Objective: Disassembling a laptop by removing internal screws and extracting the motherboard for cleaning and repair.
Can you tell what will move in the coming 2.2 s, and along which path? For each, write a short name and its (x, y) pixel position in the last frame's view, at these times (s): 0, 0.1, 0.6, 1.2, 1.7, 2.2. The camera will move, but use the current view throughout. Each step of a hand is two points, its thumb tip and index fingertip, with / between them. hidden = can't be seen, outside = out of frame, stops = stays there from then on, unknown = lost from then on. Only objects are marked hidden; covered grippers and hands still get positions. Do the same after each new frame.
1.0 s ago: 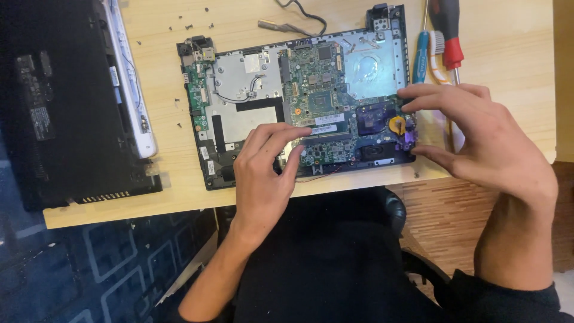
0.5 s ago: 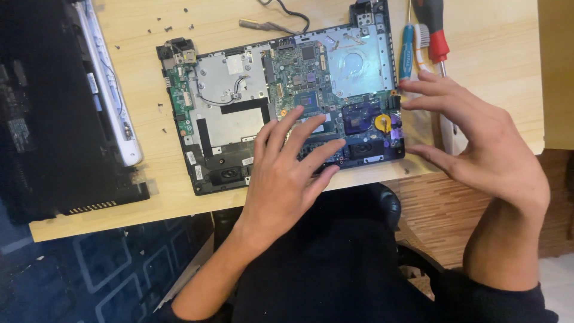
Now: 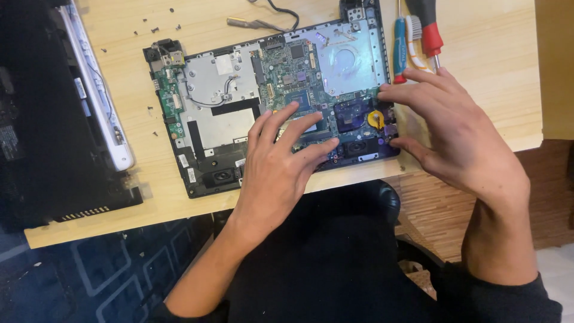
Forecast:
red and black screwdriver: (431, 39) (431, 39) (431, 39) (422, 43) (476, 37) (469, 85)
orange and white toothbrush: (420, 63) (420, 63) (423, 90) (411, 79) stops
left hand: (324, 157)/(335, 144) (325, 156)/(335, 141) (322, 158)/(325, 145) (304, 162)/(311, 145) (186, 153)/(164, 125) (151, 138)/(148, 137)
right hand: (393, 144)/(382, 98) (393, 144)/(381, 98) (426, 114)/(437, 100) (425, 85)/(431, 80) (465, 55)/(465, 50) (474, 60)/(476, 52)

